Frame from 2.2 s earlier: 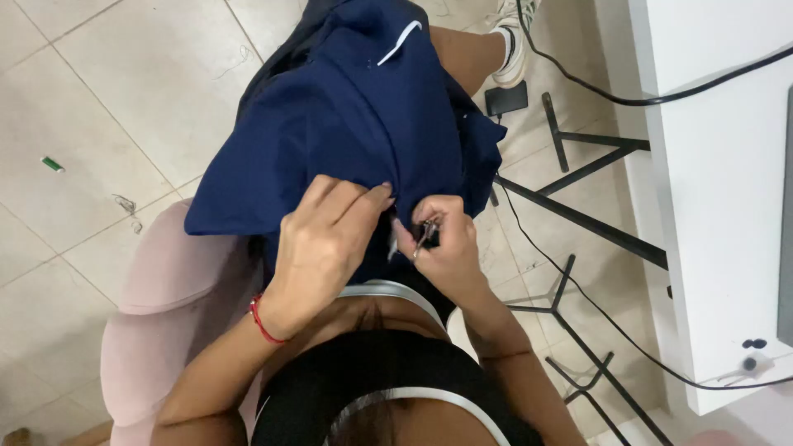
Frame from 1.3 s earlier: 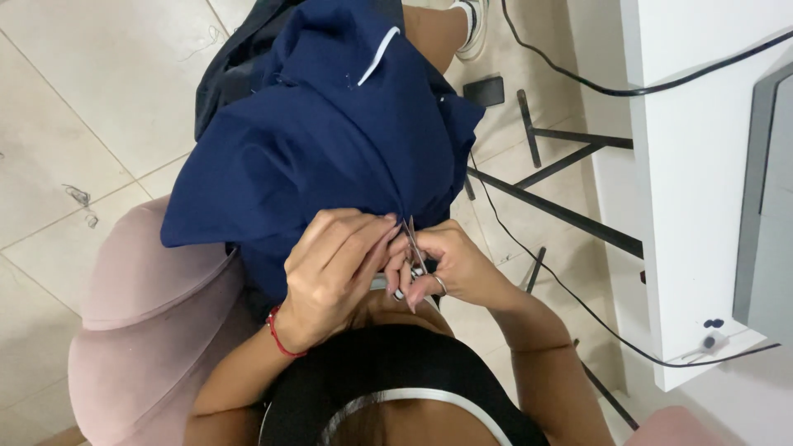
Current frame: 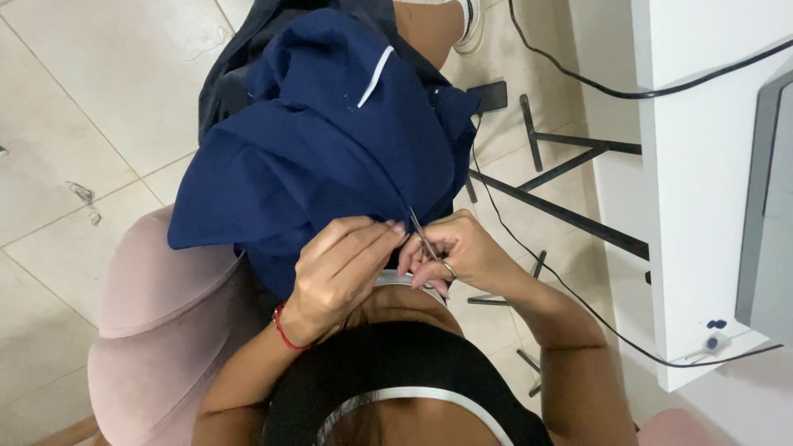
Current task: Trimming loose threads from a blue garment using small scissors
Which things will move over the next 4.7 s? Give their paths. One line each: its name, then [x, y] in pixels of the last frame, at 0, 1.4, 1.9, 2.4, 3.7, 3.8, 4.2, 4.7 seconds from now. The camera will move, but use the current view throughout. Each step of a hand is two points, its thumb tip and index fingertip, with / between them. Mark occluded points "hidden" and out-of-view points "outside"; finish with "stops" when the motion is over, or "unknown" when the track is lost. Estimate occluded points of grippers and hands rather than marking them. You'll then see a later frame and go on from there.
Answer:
small metal scissors: [428, 247] [426, 241] [408, 250] [409, 253] [431, 260] [404, 245] [412, 238] [409, 253]
left hand: [394, 239]/[402, 236] [365, 203]/[374, 201] [375, 215]/[379, 212] [374, 220]/[378, 222] [368, 227]/[369, 224] [372, 234]/[373, 231] [324, 216]/[320, 212] [360, 214]/[365, 215]
right hand: [404, 286]/[406, 272] [405, 218]/[410, 217] [389, 295]/[390, 279] [392, 294]/[388, 283] [383, 260]/[408, 241] [379, 232]/[408, 218] [400, 209]/[402, 214] [372, 242]/[386, 228]

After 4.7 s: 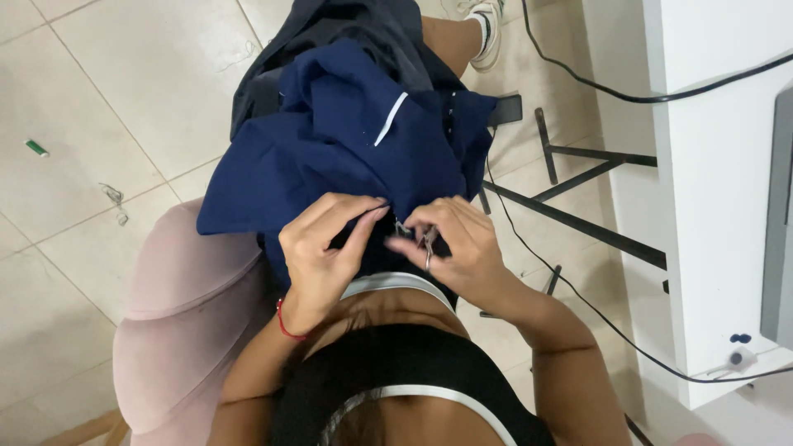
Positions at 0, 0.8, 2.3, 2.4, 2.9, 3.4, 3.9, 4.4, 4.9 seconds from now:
navy blue garment: [353, 151] [351, 154] [345, 155] [347, 160] [351, 168] [350, 133] [383, 109] [393, 115] [390, 118]
small metal scissors: [428, 245] [410, 241] [399, 238] [424, 226] [464, 232] [434, 249] [436, 208] [440, 223] [428, 240]
left hand: [382, 206]/[386, 206] [381, 221]/[386, 222] [373, 229]/[377, 227] [343, 216]/[346, 216] [303, 169]/[311, 133] [440, 79]/[440, 97] [414, 193]/[393, 164] [400, 187]/[408, 182] [396, 204]/[401, 203]
right hand: [392, 234]/[406, 221] [385, 277]/[388, 263] [394, 215]/[399, 206] [415, 193]/[410, 194] [441, 210]/[443, 211] [418, 247]/[429, 235] [416, 198]/[434, 188] [421, 211]/[435, 202] [406, 267]/[405, 256]

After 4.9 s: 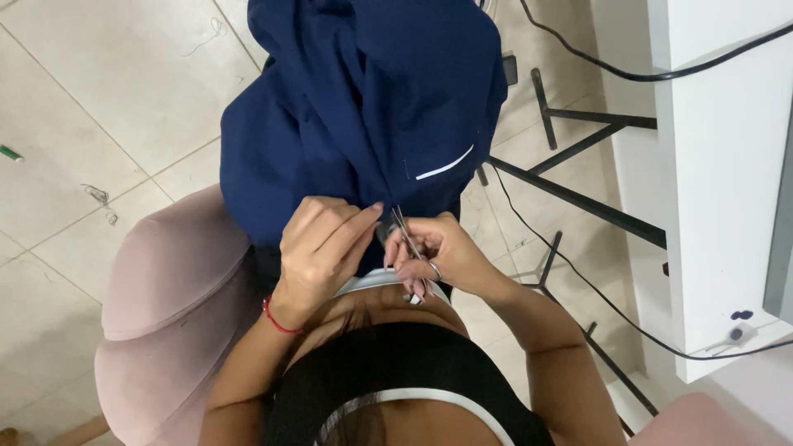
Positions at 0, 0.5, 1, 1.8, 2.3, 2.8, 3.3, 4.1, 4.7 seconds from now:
small metal scissors: [413, 248] [409, 245] [409, 242] [412, 242] [424, 222] [409, 244] [410, 241] [403, 234] [408, 232]
left hand: [374, 214]/[380, 214] [373, 229]/[384, 232] [373, 230]/[379, 239] [365, 236]/[375, 236] [315, 218]/[322, 219] [378, 203]/[364, 186] [366, 202]/[368, 200] [364, 215]/[373, 213] [366, 224]/[374, 224]
right hand: [389, 280]/[390, 264] [385, 274]/[384, 259] [386, 276]/[389, 265] [381, 268]/[391, 256] [411, 189]/[402, 199] [401, 209]/[402, 223] [389, 282]/[392, 269] [378, 268]/[375, 253] [381, 261]/[383, 253]

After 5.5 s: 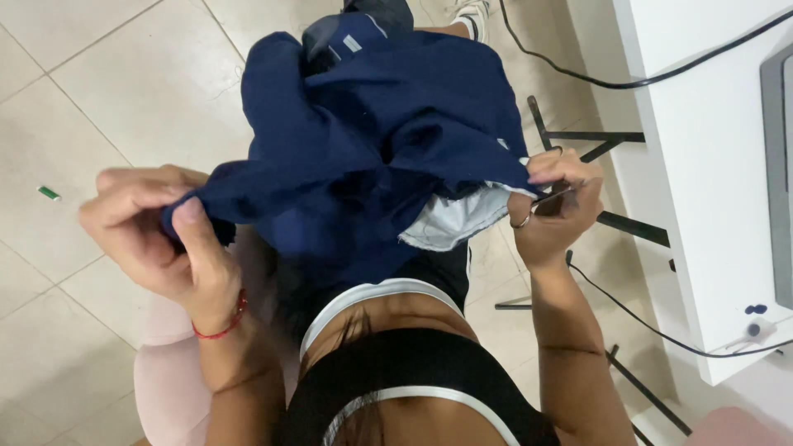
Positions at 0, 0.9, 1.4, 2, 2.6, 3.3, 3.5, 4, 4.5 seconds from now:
navy blue garment: [372, 149] [405, 143] [393, 142] [385, 147] [393, 148] [394, 146] [393, 146] [393, 149] [391, 142]
small metal scissors: [545, 202] [521, 193] [441, 211] [408, 233] [477, 189] [462, 217] [459, 222] [461, 227] [419, 240]
left hand: [179, 193]/[165, 198] [391, 177]/[398, 191] [376, 217]/[382, 230] [386, 204]/[372, 235] [333, 184]/[366, 179] [390, 209]/[372, 213] [387, 222]/[385, 212] [382, 204]/[374, 206] [376, 239]/[369, 241]
right hand: [522, 181]/[543, 181] [506, 177]/[502, 165] [407, 219]/[405, 199] [380, 221]/[406, 229] [428, 186]/[460, 180] [410, 208]/[439, 198] [403, 211]/[429, 204] [418, 211]/[436, 220] [399, 215]/[396, 216]

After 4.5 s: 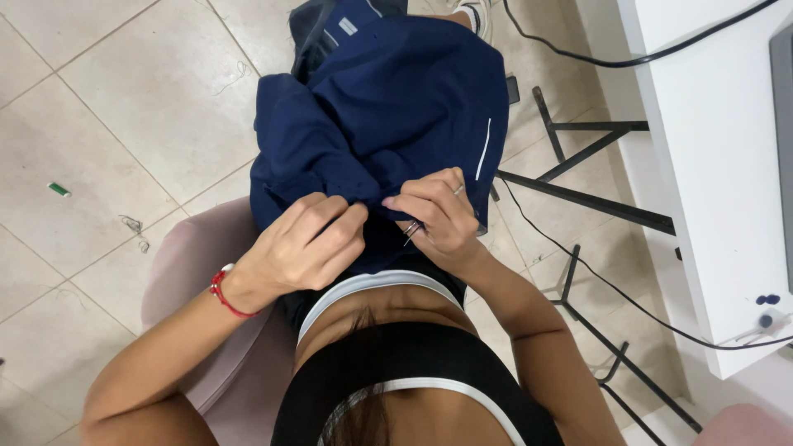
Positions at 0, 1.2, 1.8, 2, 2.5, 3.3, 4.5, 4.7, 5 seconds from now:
navy blue garment: [382, 130] [370, 140] [369, 138] [366, 141] [368, 149] stops
small metal scissors: [413, 229] [449, 175] [469, 285] [399, 264] [442, 226] [439, 199] [423, 259] [417, 292] [419, 299]
left hand: [366, 227]/[361, 230] [360, 215]/[371, 214] [356, 213]/[370, 224] [351, 217]/[365, 225] [357, 224]/[352, 215] [356, 234]/[364, 237] [328, 254]/[343, 247] [326, 249]/[342, 235] [338, 236]/[349, 231]
right hand: [392, 204]/[389, 205] [396, 178]/[416, 170] [455, 339]/[423, 261] [378, 317]/[379, 268] [394, 208]/[399, 209] [389, 195]/[397, 194] [375, 240]/[384, 231] [389, 245]/[388, 248] [396, 239]/[395, 254]

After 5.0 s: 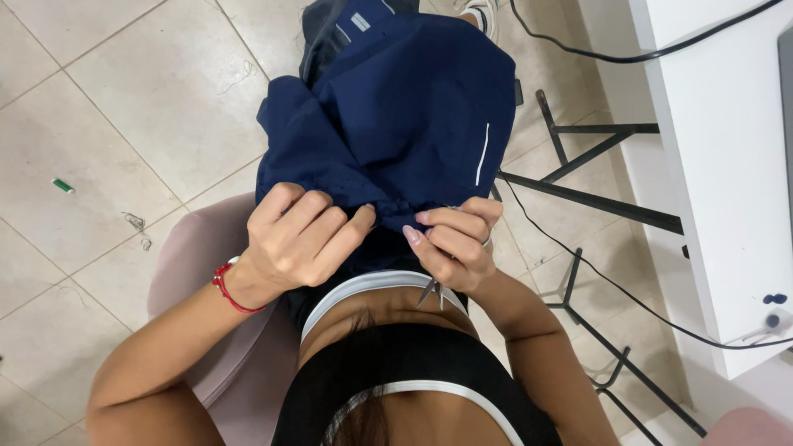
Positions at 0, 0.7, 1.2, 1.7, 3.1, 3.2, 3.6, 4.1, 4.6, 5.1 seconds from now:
small metal scissors: [432, 286] [406, 282] [421, 251] [471, 214] [433, 168] [438, 180] [422, 262] [421, 252] stops
left hand: [356, 218]/[365, 216] [364, 209]/[375, 198] [376, 206]/[384, 203] [379, 214]/[386, 210] [388, 216]/[388, 219] [387, 211]/[386, 210] [385, 210]/[388, 207] [386, 214]/[392, 212] stops
right hand: [410, 226]/[409, 241] [383, 249]/[365, 239] [391, 225]/[403, 227] [420, 188]/[431, 191] [399, 185]/[402, 176] [399, 176]/[414, 154] [436, 327]/[397, 266] [415, 299]/[391, 250] [403, 294]/[386, 247] [390, 289]/[386, 249]

